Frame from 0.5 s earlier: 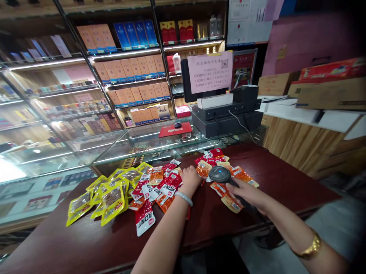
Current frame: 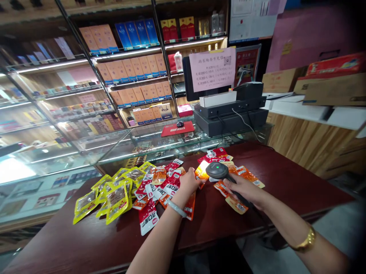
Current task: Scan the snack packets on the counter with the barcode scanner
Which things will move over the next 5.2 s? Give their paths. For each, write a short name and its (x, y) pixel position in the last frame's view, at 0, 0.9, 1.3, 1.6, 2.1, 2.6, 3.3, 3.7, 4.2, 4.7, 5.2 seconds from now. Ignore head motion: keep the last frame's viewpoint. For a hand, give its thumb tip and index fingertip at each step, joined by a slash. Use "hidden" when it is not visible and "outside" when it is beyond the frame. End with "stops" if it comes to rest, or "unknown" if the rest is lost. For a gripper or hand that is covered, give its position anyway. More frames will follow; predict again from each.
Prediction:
black barcode scanner: (225, 178) (228, 175) (219, 181) (217, 186) (240, 188) (234, 180) (242, 186) (242, 184) (243, 181) (228, 177) (248, 183)
red and white snack packet: hidden (207, 160) (197, 161) (188, 168) hidden hidden hidden hidden hidden hidden hidden
red and white snack packet: hidden hidden hidden hidden hidden hidden hidden (215, 165) (217, 163) (205, 174) (182, 179)
left hand: (204, 180)/(195, 173) (208, 162)/(202, 160) (192, 160)/(189, 161) (183, 166)/(181, 166) (218, 174)/(205, 172) (213, 179)/(203, 174) (215, 174)/(208, 173) (213, 169)/(211, 169) (220, 167)/(215, 166) (199, 174)/(200, 174) (226, 184)/(215, 179)
right hand: (222, 179)/(222, 184) (226, 176)/(224, 179) (216, 183)/(216, 186) (214, 189)/(216, 192) (238, 190)/(236, 192) (231, 183)/(230, 185) (240, 188)/(238, 191) (240, 185)/(236, 186) (240, 182)/(239, 187) (225, 179)/(225, 182) (244, 183)/(244, 187)

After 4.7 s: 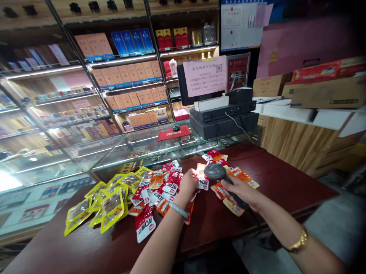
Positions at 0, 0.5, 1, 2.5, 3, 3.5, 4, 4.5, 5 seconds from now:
black barcode scanner: (223, 179) (242, 184) (242, 187) (250, 184) (242, 184) (261, 195) (249, 201) (251, 201) (282, 208)
red and white snack packet: (202, 177) (179, 182) (179, 182) hidden hidden hidden hidden hidden hidden
orange snack packet: (220, 190) (222, 188) (210, 184) (185, 185) hidden hidden hidden hidden hidden
orange snack packet: hidden hidden hidden (224, 171) (185, 172) (181, 174) (181, 174) hidden hidden
orange snack packet: (233, 205) (233, 205) (233, 205) (233, 205) (233, 205) (243, 198) (216, 176) (181, 172) (199, 171)
left hand: (196, 177)/(196, 177) (222, 186)/(212, 181) (212, 190)/(202, 181) (227, 183)/(217, 176) (188, 181)/(180, 172) (242, 199)/(231, 190) (211, 175)/(212, 175) (201, 170)/(196, 166) (243, 183)/(243, 170)
right hand: (220, 180)/(220, 184) (238, 184)/(239, 188) (239, 189)/(241, 194) (246, 184)/(245, 188) (241, 187)/(239, 190) (260, 196)/(259, 202) (250, 206)/(243, 205) (251, 206)/(244, 205) (282, 211)/(271, 209)

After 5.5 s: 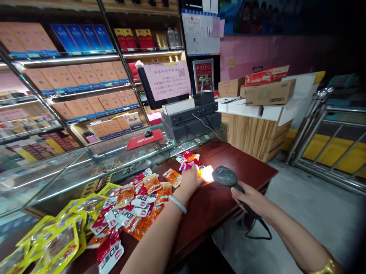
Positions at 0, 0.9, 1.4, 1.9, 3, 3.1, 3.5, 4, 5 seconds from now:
black barcode scanner: (233, 183) (212, 179) (217, 176) (208, 180) (206, 181) (204, 180) (199, 180) (207, 174) (201, 176)
red and white snack packet: hidden hidden (200, 173) (191, 176) (163, 181) (163, 181) hidden hidden hidden
magenta snack packet: (185, 167) hidden hidden hidden (187, 164) (183, 165) (174, 179) stops
red and white snack packet: hidden hidden (184, 156) (184, 156) (184, 156) (184, 156) (184, 156) (189, 159) (172, 178)
left hand: (204, 179)/(197, 170) (194, 164)/(184, 165) (197, 169)/(189, 160) (186, 173)/(178, 159) (185, 164)/(184, 164) (181, 165)/(179, 165) (180, 163)/(175, 161) (187, 166)/(180, 158) (181, 166)/(177, 162)
right hand: (230, 187)/(231, 191) (209, 181)/(210, 184) (213, 176)/(214, 180) (205, 182)/(207, 186) (203, 183)/(208, 188) (202, 183)/(206, 188) (197, 182)/(199, 186) (204, 175)/(206, 179) (198, 179)/(200, 183)

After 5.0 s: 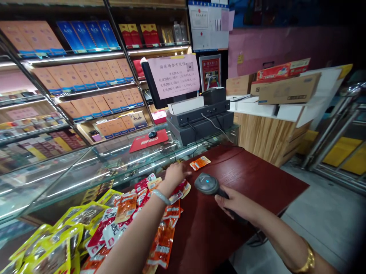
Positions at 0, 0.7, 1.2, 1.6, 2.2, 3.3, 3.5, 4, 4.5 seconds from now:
black barcode scanner: (216, 192) (225, 189) (200, 219) (196, 241) outside (212, 193) (209, 175) (205, 166) (206, 168)
orange snack packet: (200, 163) (195, 175) (152, 198) (149, 205) (149, 205) hidden hidden hidden hidden
orange snack packet: hidden hidden hidden hidden hidden (150, 215) (171, 179) (172, 174) (181, 174)
left hand: (189, 173)/(184, 168) (194, 185)/(187, 174) (148, 203)/(140, 193) (149, 240)/(142, 230) (139, 270)/(122, 258) (154, 191)/(154, 194) (169, 174)/(169, 176) (169, 178)/(167, 181) (179, 177)/(177, 178)
right hand: (214, 197)/(214, 199) (221, 193)/(223, 196) (197, 228)/(199, 223) (190, 254)/(197, 249) outside (206, 203)/(212, 202) (203, 171)/(201, 173) (202, 166)/(201, 170) (203, 169)/(206, 172)

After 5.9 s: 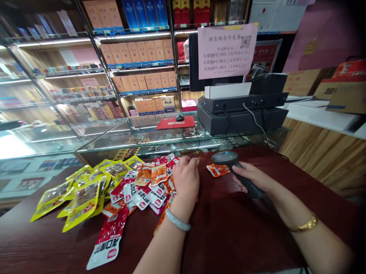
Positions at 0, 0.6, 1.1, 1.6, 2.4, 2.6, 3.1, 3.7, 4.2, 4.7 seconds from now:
black barcode scanner: (234, 167) (242, 166) (242, 168) (239, 169) (235, 171) (233, 174) (234, 173) (236, 167) (230, 173) (228, 172)
magenta snack packet: (192, 158) (192, 158) (192, 158) (192, 158) (192, 158) (192, 158) (192, 158) (203, 154) (205, 150) (199, 153)
orange snack packet: hidden (205, 159) (204, 157) (218, 160) (243, 165) stops
red and white snack packet: hidden hidden hidden hidden hidden hidden (203, 169) (220, 171) hidden hidden
left hand: (197, 163)/(199, 162) (200, 169)/(202, 170) (195, 170)/(198, 167) (203, 174)/(200, 161) (212, 186)/(196, 172) (210, 180)/(198, 168) (209, 177)/(195, 161) (198, 161)/(195, 152) (193, 153)/(189, 152) (192, 155)/(191, 155)
right hand: (232, 167)/(233, 172) (240, 167)/(240, 171) (241, 169)/(238, 173) (238, 170)/(235, 173) (234, 173)/(232, 176) (232, 175)/(228, 178) (233, 176)/(230, 178) (236, 166)/(231, 171) (228, 174)/(226, 177) (230, 172)/(226, 178)

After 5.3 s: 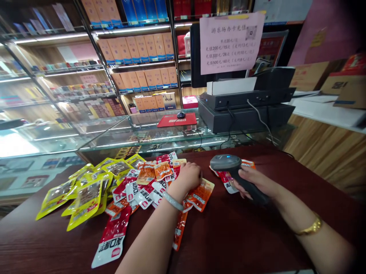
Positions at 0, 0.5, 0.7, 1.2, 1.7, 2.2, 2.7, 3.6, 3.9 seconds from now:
orange snack packet: (201, 194) (201, 183) (199, 177) (200, 169) (209, 177) stops
red and white snack packet: hidden hidden hidden hidden hidden (186, 168) (198, 163) (219, 189) (219, 189)
orange snack packet: hidden hidden hidden hidden hidden hidden hidden (183, 165) (198, 170)
left hand: (206, 183)/(199, 177) (206, 181)/(197, 172) (204, 174)/(191, 166) (207, 169)/(197, 164) (207, 166)/(203, 157) (186, 175)/(176, 165) (199, 166)/(195, 159) (195, 186)/(192, 176) (194, 167)/(192, 163)

